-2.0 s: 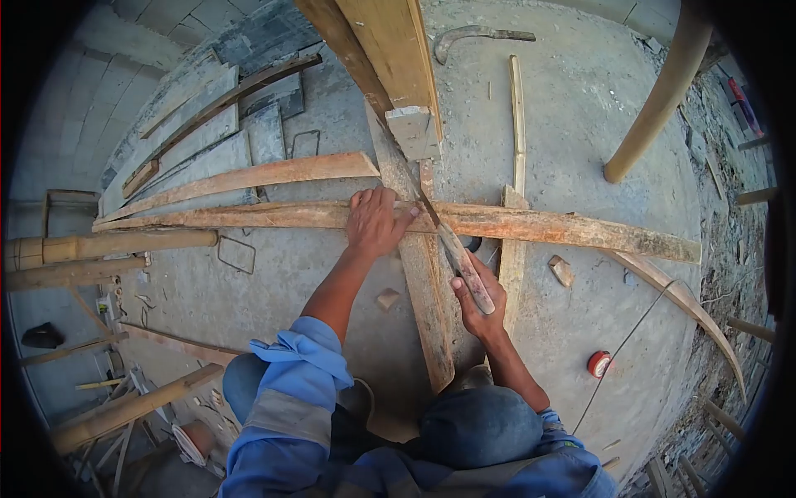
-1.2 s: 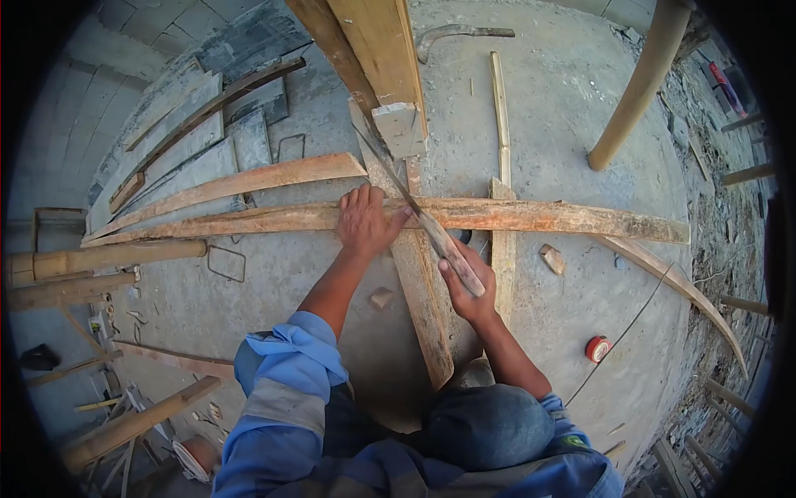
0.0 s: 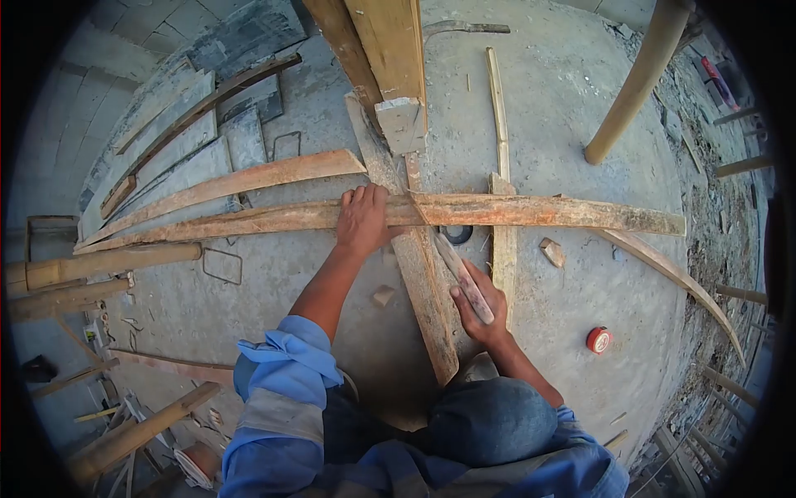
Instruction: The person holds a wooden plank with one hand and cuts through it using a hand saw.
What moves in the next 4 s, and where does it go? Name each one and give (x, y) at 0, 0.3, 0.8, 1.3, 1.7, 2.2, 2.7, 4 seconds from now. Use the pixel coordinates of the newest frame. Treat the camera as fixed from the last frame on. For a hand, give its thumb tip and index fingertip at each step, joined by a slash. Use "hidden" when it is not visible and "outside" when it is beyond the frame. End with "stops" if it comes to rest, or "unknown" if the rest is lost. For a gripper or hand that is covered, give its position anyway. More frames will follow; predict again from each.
hand saw with wooden handle: (443, 243) (428, 229) (418, 212) (422, 212) (431, 218) (429, 218) (418, 208) (454, 265)
right hand: (454, 291)/(465, 260) (441, 279)/(454, 248) (438, 261)/(447, 233) (437, 253)/(445, 227) (451, 262)/(457, 240) (447, 257)/(450, 233) (435, 249)/(442, 222) (467, 315)/(477, 286)

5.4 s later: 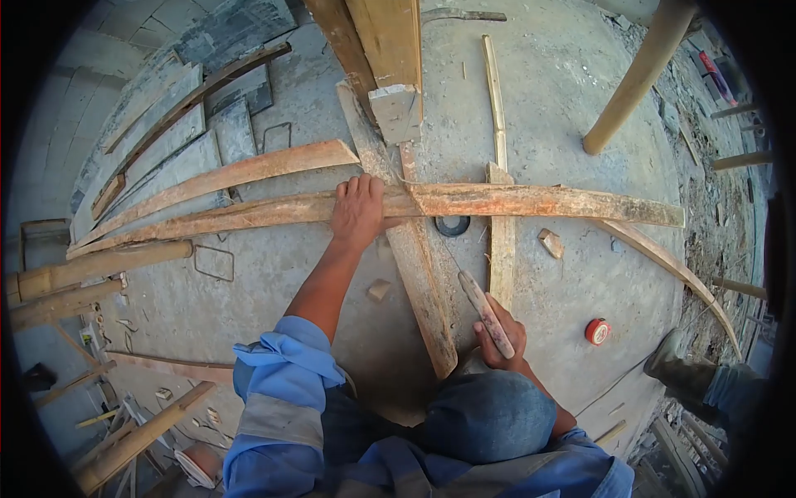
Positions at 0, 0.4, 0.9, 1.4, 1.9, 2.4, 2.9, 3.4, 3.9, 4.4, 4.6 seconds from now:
hand saw with wooden handle: (464, 276) (460, 273) (468, 280) (464, 277) (465, 277) (470, 277) (467, 274) (462, 265) (451, 250) (436, 223) (444, 237)
right hand: (475, 325)/(486, 294) (470, 312)/(481, 282) (479, 328)/(490, 298) (472, 322)/(485, 290) (474, 320)/(487, 287) (481, 327)/(493, 296) (477, 321)/(485, 293) (474, 312)/(480, 284) (465, 299)/(475, 268) (449, 268)/(457, 240) (459, 282)/(469, 253)

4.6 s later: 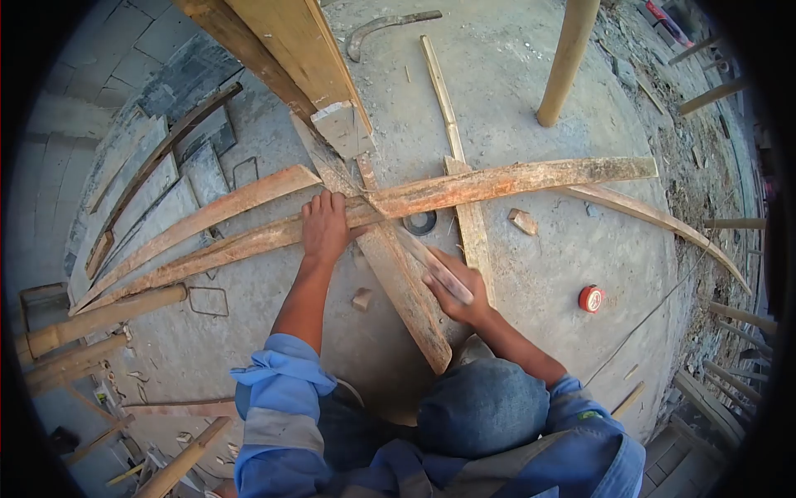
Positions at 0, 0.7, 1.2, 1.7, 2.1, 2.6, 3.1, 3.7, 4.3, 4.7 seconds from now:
hand saw with wooden handle: (404, 235) (424, 251) (414, 244) (406, 233) (439, 276) (443, 275) (429, 264) (369, 206) (396, 228) (368, 205)
right hand: (428, 275)/(431, 246) (442, 290)/(447, 264) (431, 286)/(437, 257) (429, 271)/(431, 250) (457, 316)/(461, 288) (463, 315)/(465, 286) (451, 302)/(453, 274) (397, 247)/(400, 222) (419, 270)/(423, 242) (390, 245)/(393, 221)

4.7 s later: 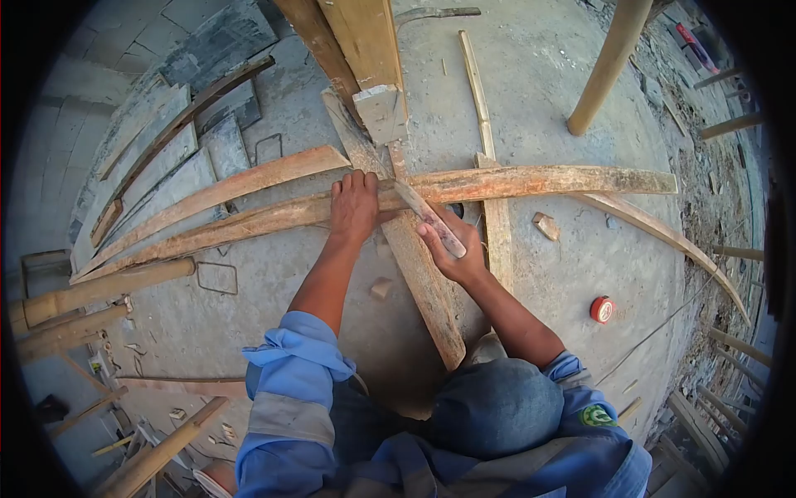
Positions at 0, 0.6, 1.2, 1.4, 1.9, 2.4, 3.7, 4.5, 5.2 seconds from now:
hand saw with wooden handle: (404, 190) (451, 238) (490, 286) (412, 189) (411, 192) (417, 198) (453, 240) (479, 272) (418, 197)
right hand: (424, 234)/(428, 210) (472, 283)/(477, 255) (499, 318)/(505, 289) (436, 234)/(442, 209) (430, 231)/(436, 203) (438, 243)/(446, 215) (470, 279)/(474, 254) (496, 318)/(503, 290) (433, 240)/(441, 215)

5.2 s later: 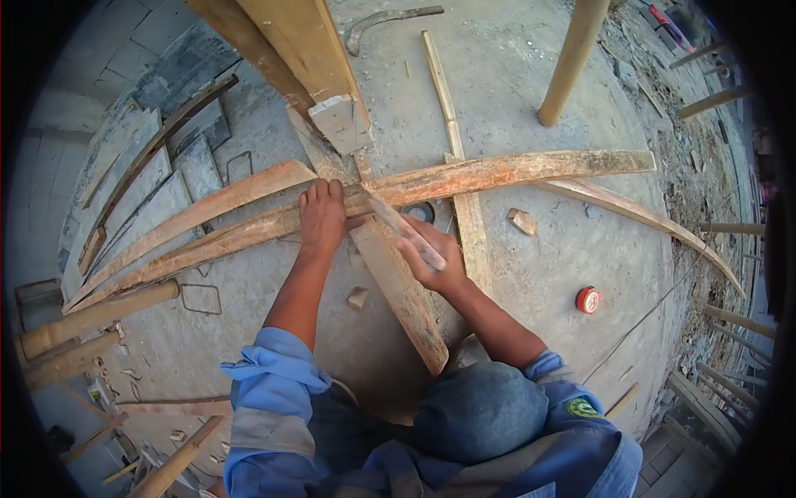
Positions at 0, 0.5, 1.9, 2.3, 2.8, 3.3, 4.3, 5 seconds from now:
hand saw with wooden handle: (379, 205) (387, 214) (455, 285) (453, 279) (444, 273) (432, 260) (421, 247) (458, 280)
right hand: (398, 248)/(405, 221) (413, 261)/(421, 235) (474, 329)/(479, 301) (475, 319)/(477, 294) (463, 314)/(468, 285) (452, 299)/(455, 273) (443, 288)/(447, 261) (471, 320)/(474, 294)

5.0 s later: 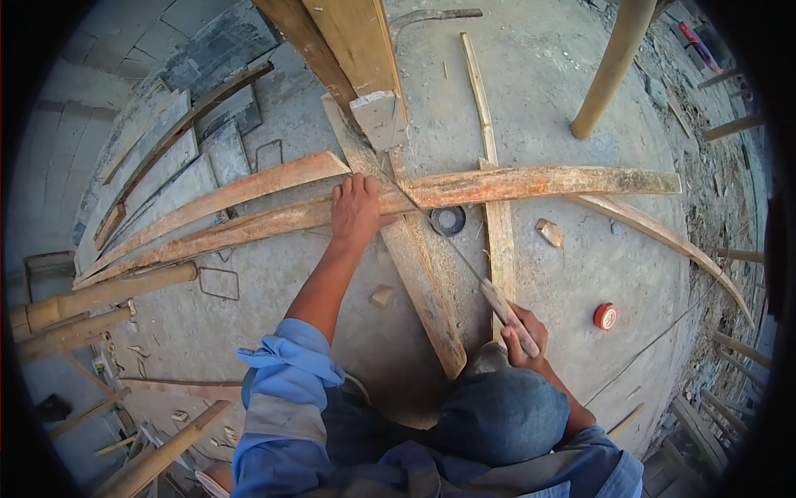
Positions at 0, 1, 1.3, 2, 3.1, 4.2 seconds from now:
hand saw with wooden handle: (486, 286) (486, 284) (437, 231) (489, 298) (462, 264) (422, 210)
right hand: (495, 327)/(501, 302) (498, 319)/(502, 294) (459, 274)/(465, 247) (501, 337)/(507, 311) (480, 301)/(485, 274) (438, 251)/(445, 225)

